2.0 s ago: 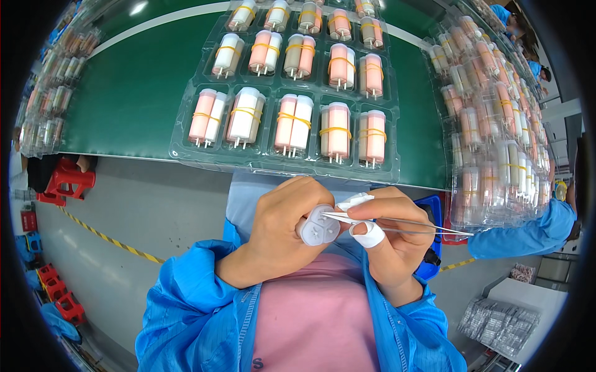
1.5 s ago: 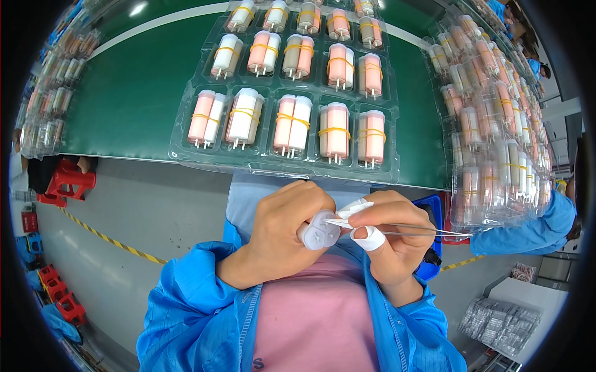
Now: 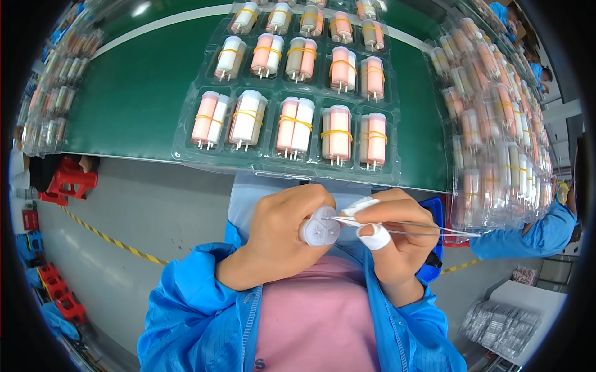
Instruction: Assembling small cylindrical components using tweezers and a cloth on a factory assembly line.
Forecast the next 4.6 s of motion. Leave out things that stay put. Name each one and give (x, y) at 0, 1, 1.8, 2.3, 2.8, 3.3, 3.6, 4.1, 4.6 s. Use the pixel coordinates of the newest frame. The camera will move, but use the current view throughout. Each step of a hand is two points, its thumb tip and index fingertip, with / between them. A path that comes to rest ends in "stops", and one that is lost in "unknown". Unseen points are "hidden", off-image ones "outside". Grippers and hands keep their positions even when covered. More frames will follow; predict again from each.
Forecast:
metal tweezers with white tips: (402, 228) (398, 235) (418, 216) (420, 204) (399, 252) (394, 253) (399, 249) (398, 246) (399, 241)
rubber-banded bundle of three cylinders: (319, 227) (322, 230) (321, 224) (335, 215) (328, 227) (326, 225) stops
left hand: (334, 224)/(327, 214) (338, 228)/(330, 215) (334, 219)/(325, 211) (341, 234)/(340, 200) (341, 237)/(338, 205) (335, 233)/(340, 208) stops
right hand: (348, 230)/(356, 212) (345, 230)/(347, 216) (371, 218)/(379, 203) (384, 208)/(388, 179) (346, 256)/(355, 232) (339, 253)/(348, 233) (341, 251)/(351, 232) (342, 245)/(350, 230) (343, 241)/(352, 226)

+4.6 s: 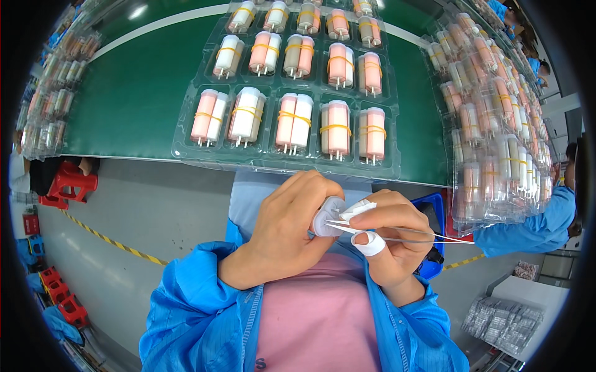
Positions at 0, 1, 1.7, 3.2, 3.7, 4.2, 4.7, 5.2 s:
metal tweezers with white tips: (400, 234) (405, 224) (418, 213) (409, 229) (488, 152) (450, 190) (441, 206) (433, 204)
rubber-banded bundle of three cylinders: (328, 218) (328, 215) (329, 215) (327, 218) (336, 172) (322, 189) (330, 197) (333, 203)
left hand: (333, 225)/(338, 202) (326, 212)/(331, 191) (347, 224)/(341, 199) (334, 227)/(338, 199) (374, 195)/(364, 155) (354, 223)/(358, 169) (357, 228)/(353, 187) (357, 232)/(355, 186)
right hand: (344, 236)/(354, 220) (340, 224)/(342, 211) (367, 217)/(373, 199) (349, 221)/(352, 210) (441, 162)/(451, 129) (420, 191)/(424, 163) (420, 205)/(414, 190) (408, 203)/(401, 193)

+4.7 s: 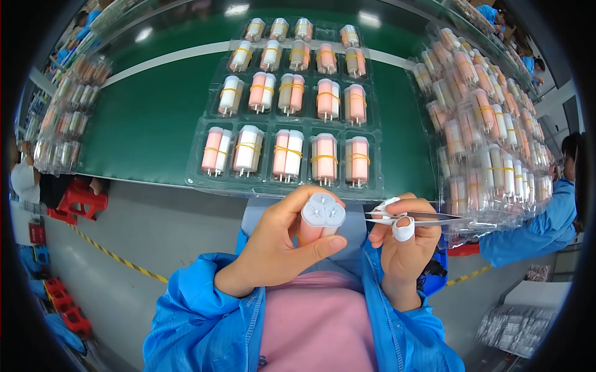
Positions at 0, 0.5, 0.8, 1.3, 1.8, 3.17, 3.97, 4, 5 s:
metal tweezers with white tips: (417, 219) (411, 218) (409, 221) (406, 223) (407, 219) (412, 164) (414, 173) (414, 173) (408, 235)
rubber-banded bundle of three cylinders: (319, 217) (323, 221) (322, 225) (322, 228) (332, 221) (299, 34) (313, 31) stops
rubber-banded bundle of three cylinders: (349, 36) (349, 36) (349, 36) (349, 36) (349, 36) (349, 36) (360, 31) (365, 31) (313, 239)
left hand: (342, 242)/(337, 207) (343, 245)/(339, 206) (337, 243)/(333, 208) (339, 241)/(334, 212) (334, 235)/(342, 197) (315, 43)/(302, 30) (361, 45)/(364, 30) (364, 44)/(367, 28) (339, 242)/(326, 231)
right hand: (397, 220)/(391, 207) (387, 218)/(382, 209) (383, 223)/(376, 213) (381, 227)/(375, 215) (379, 222)/(376, 208) (386, 159)/(391, 144) (388, 169)/(389, 158) (388, 168)/(390, 157) (382, 236)/(383, 219)

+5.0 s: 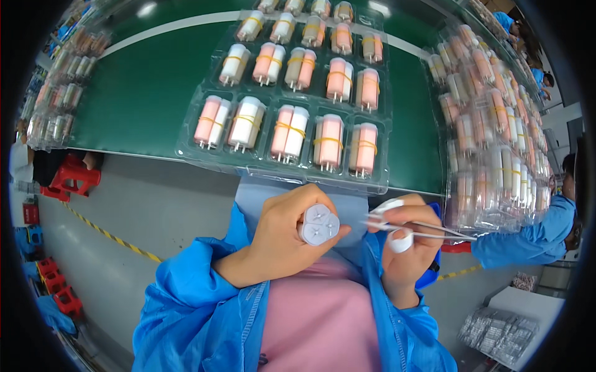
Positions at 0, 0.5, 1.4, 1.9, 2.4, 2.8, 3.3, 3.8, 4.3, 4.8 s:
metal tweezers with white tips: (417, 229) (387, 236) (381, 236) (374, 238) (386, 231) (389, 236) (389, 231) (388, 232) (380, 253) (398, 234)
left hand: (343, 230)/(330, 218) (336, 241)/(328, 225) (331, 228)/(323, 215) (339, 229)/(322, 213) (330, 229)/(322, 214) (332, 239)/(328, 222) (332, 245)/(331, 228) (332, 242)/(331, 227) (331, 235)/(323, 221) (334, 246)/(330, 229)
right hand: (391, 227)/(392, 209) (339, 244)/(344, 221) (332, 240)/(334, 224) (328, 239)/(331, 225) (332, 239)/(336, 220) (337, 239)/(341, 221) (341, 235)/(342, 219) (341, 231)/(340, 221) (333, 232)/(334, 221) (354, 229)/(362, 210)

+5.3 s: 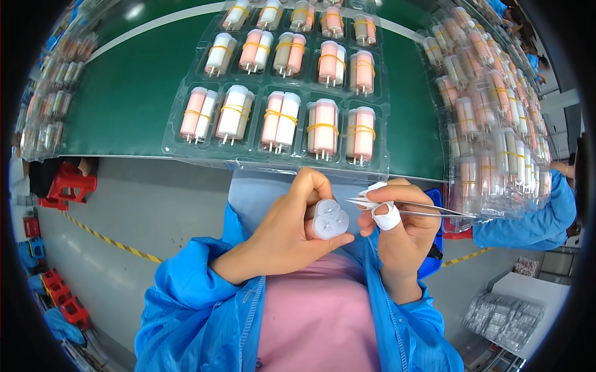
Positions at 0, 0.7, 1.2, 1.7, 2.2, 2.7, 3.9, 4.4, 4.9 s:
metal tweezers with white tips: (412, 207) (392, 230) (391, 230) (392, 237) (403, 227) (397, 235) (400, 225) (401, 230) (408, 221)
rubber-banded bundle of three cylinders: (326, 220) (320, 218) (319, 221) (317, 220) (320, 221) (322, 223) (324, 234) (324, 233) (320, 228)
left hand: (346, 235)/(333, 201) (336, 225)/(329, 207) (336, 228)/(329, 210) (337, 223)/(324, 206) (336, 232)/(333, 213) (344, 236)/(334, 214) (339, 246)/(336, 227) (338, 244)/(337, 225) (336, 241)/(331, 223)
right hand: (373, 212)/(371, 194) (337, 236)/(340, 217) (340, 235)/(341, 223) (332, 236)/(335, 226) (348, 236)/(352, 219) (336, 240)/(341, 225) (347, 233)/(348, 217) (346, 230)/(348, 219) (360, 229)/(360, 208)

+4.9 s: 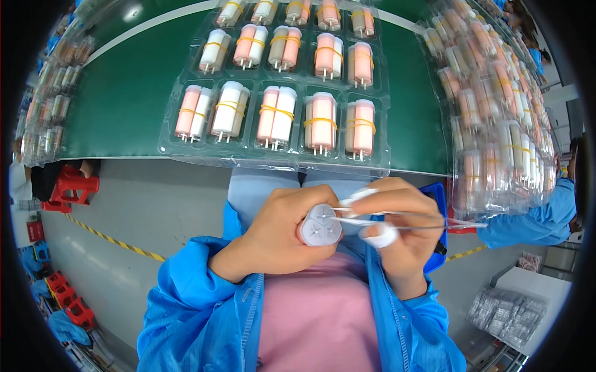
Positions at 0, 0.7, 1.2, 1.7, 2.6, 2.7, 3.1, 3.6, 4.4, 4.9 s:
metal tweezers with white tips: (410, 219) (404, 229) (410, 231) (403, 243) (416, 230) (416, 229) (416, 225) (428, 224) (401, 232) (385, 226)
rubber-banded bundle of three cylinders: (319, 226) (315, 230) (323, 230) (323, 230) (329, 226) (334, 224) (337, 221) (339, 219) (316, 213) (314, 214)
left hand: (336, 239)/(331, 220) (337, 243)/(332, 225) (336, 235)/(337, 220) (337, 236)/(337, 214) (331, 241)/(348, 205) (332, 242)/(353, 199) (333, 239)/(355, 191) (346, 241)/(351, 194) (328, 222)/(326, 204) (329, 217)/(322, 201)
right hand: (359, 227)/(359, 205) (354, 235)/(358, 213) (358, 236)/(364, 205) (344, 246)/(354, 212) (374, 230)/(380, 201) (373, 228)/(381, 199) (373, 225)/(382, 195) (386, 225)/(388, 205) (347, 237)/(350, 211) (331, 231)/(332, 211)

